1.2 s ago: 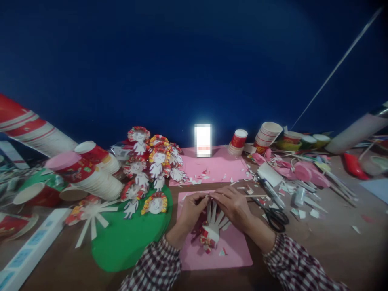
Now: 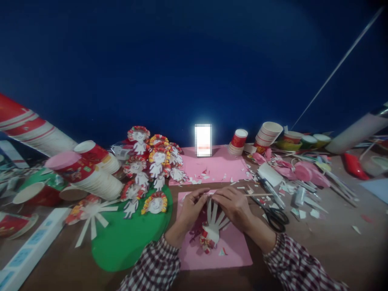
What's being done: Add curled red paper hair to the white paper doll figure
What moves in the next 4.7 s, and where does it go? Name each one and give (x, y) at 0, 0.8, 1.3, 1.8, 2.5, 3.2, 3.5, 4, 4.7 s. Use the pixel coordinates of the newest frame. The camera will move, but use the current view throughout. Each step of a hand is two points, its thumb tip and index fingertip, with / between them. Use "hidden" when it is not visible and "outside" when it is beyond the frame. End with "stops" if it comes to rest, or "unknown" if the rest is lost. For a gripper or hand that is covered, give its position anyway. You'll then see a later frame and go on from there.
left hand: (208, 196)/(210, 191) (208, 195)/(209, 201) (209, 197)/(211, 197) (209, 198)/(211, 196) (209, 197)/(211, 199) stops

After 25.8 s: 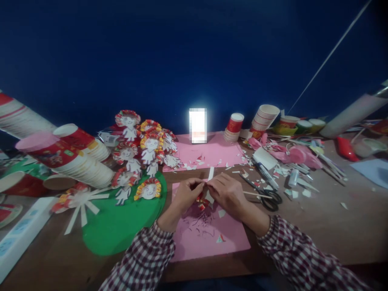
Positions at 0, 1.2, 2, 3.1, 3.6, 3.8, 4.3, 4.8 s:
white paper doll with strips and red curls: (206, 198) (207, 197) (207, 197) (207, 196) (206, 189) (204, 186) (204, 180) (210, 186)
thin wooden stick: (242, 192) (242, 191) (242, 191) (242, 190) (232, 182) (231, 177) (225, 168) (237, 175)
left hand: (205, 183)/(207, 184) (205, 183)/(206, 185) (205, 185)/(207, 184) (204, 184)/(206, 182) (200, 180)/(201, 174) (197, 178)/(198, 174) (198, 174)/(195, 168) (204, 179)/(202, 174)
right hand: (210, 185)/(208, 186) (211, 184)/(209, 185) (211, 186)/(207, 184) (210, 184)/(209, 185) (219, 180)/(215, 176) (219, 182)/(214, 180) (208, 185)/(208, 184) (210, 180)/(208, 187)

